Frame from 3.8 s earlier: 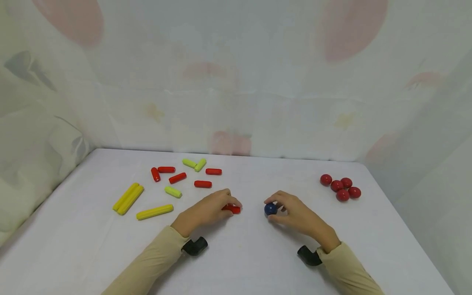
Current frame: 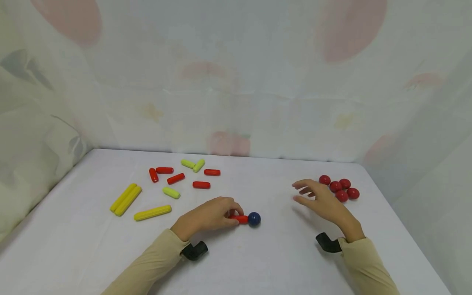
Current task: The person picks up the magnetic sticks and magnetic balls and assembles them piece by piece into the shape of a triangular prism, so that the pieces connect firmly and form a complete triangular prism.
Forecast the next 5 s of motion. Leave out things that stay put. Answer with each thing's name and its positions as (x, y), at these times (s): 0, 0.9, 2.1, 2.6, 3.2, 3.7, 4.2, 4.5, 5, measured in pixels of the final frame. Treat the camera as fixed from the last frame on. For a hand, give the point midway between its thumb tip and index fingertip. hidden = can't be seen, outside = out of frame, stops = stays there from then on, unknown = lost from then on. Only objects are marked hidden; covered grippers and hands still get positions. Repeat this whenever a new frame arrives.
short red magnetic stick: (240, 219) (239, 218) (237, 229) (243, 228) (251, 220) (252, 216) (252, 213) stops
blue magnetic ball: (254, 219) (248, 211) (237, 210) stops
red magnetic ball: (341, 196) (341, 196) (333, 199) (326, 198) (314, 196) (303, 197) (293, 200) (287, 202) (277, 206)
right hand: (289, 194) (321, 194) (329, 201) (319, 202) (307, 199) (296, 200) (287, 203) (281, 206) (270, 210)

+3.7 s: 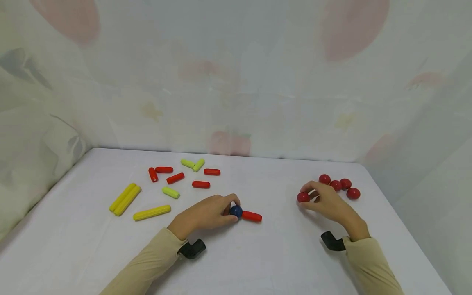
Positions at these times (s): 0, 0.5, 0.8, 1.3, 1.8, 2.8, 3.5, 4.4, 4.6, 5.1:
red magnetic ball: (303, 197) (293, 200) (287, 202) (277, 207) (270, 211) stops
short red magnetic stick: (201, 184) (201, 184) (201, 184) (201, 184) (201, 184) (201, 184) (201, 184) (205, 189) (206, 190) (209, 194)
left hand: (232, 214) (231, 215) (231, 215) (231, 215) (231, 215) (225, 202) (207, 188) (202, 193) (204, 194) (208, 197)
right hand: (297, 200) (287, 203) (281, 206) (270, 211) (263, 214) (260, 217) stops

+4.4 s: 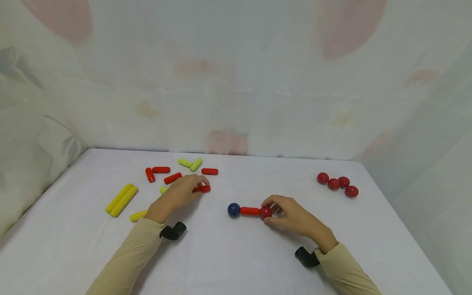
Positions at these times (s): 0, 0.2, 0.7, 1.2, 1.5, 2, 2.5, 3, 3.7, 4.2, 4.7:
blue magnetic ball: (234, 210) (234, 210) (234, 210) (234, 208) (234, 205) (237, 200) (241, 195) (240, 195) (239, 197) (234, 201) (234, 203)
red magnetic ball: (266, 212) (266, 212) (266, 212) (266, 213) (265, 214) (266, 215) (264, 216) (261, 219) (260, 221) (262, 216) (265, 210)
short red magnetic stick: (203, 188) (204, 190) (207, 194) (211, 197) (214, 199) (217, 200) (222, 204) (230, 207) (232, 206) (233, 218) (238, 219)
left hand: (200, 192) (202, 194) (206, 197) (210, 199) (212, 201) (212, 204) (218, 208) (226, 210) (229, 209) (228, 200) (233, 205)
right hand: (259, 216) (258, 216) (258, 217) (258, 217) (258, 218) (258, 219) (257, 220) (254, 222) (252, 224) (255, 220) (259, 212)

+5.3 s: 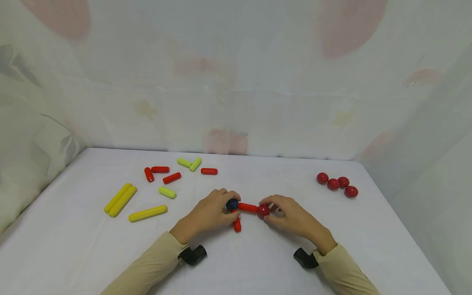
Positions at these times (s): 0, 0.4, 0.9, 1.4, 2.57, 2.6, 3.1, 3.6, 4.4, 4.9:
short red magnetic stick: (249, 207) (249, 207) (249, 205) (247, 204) (247, 202) (246, 202) (247, 202) (246, 202) (244, 198) (244, 197)
red magnetic ball: (264, 210) (264, 209) (263, 205) (261, 202) (261, 200) (261, 200) (261, 200) (261, 200) (257, 193) (256, 191)
short red magnetic stick: (237, 222) (237, 222) (240, 221) (241, 220) (240, 218) (240, 218) (240, 218) (240, 219) (242, 214) (243, 213)
red magnetic ball: (322, 178) (322, 178) (322, 178) (322, 178) (322, 178) (322, 178) (321, 178) (313, 179) (294, 189) (283, 194)

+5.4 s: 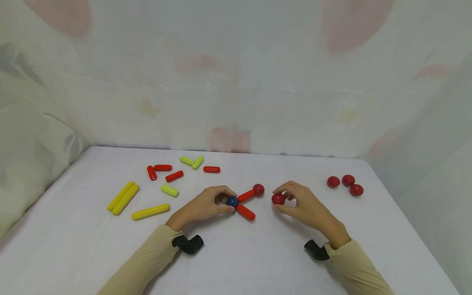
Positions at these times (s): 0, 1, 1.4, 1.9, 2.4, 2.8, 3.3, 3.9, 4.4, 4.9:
short red magnetic stick: (246, 196) (245, 195) (244, 195) (248, 199) (250, 204) (249, 205) (252, 207) stops
red magnetic ball: (258, 189) (256, 188) (255, 186) (261, 195) (265, 205) (265, 209) (268, 212) stops
red magnetic ball: (278, 199) (265, 214) (263, 217) (257, 227) (250, 232) (245, 234) stops
short red magnetic stick: (212, 170) (212, 170) (212, 170) (212, 170) (212, 170) (212, 170) (212, 170) (214, 169) (214, 176) (215, 180)
left hand: (230, 205) (230, 204) (230, 204) (231, 204) (230, 204) (227, 200) (216, 185) (212, 174) (211, 178) (213, 181)
right hand: (271, 202) (258, 218) (255, 220) (258, 212) (259, 211) (258, 213) (260, 217) stops

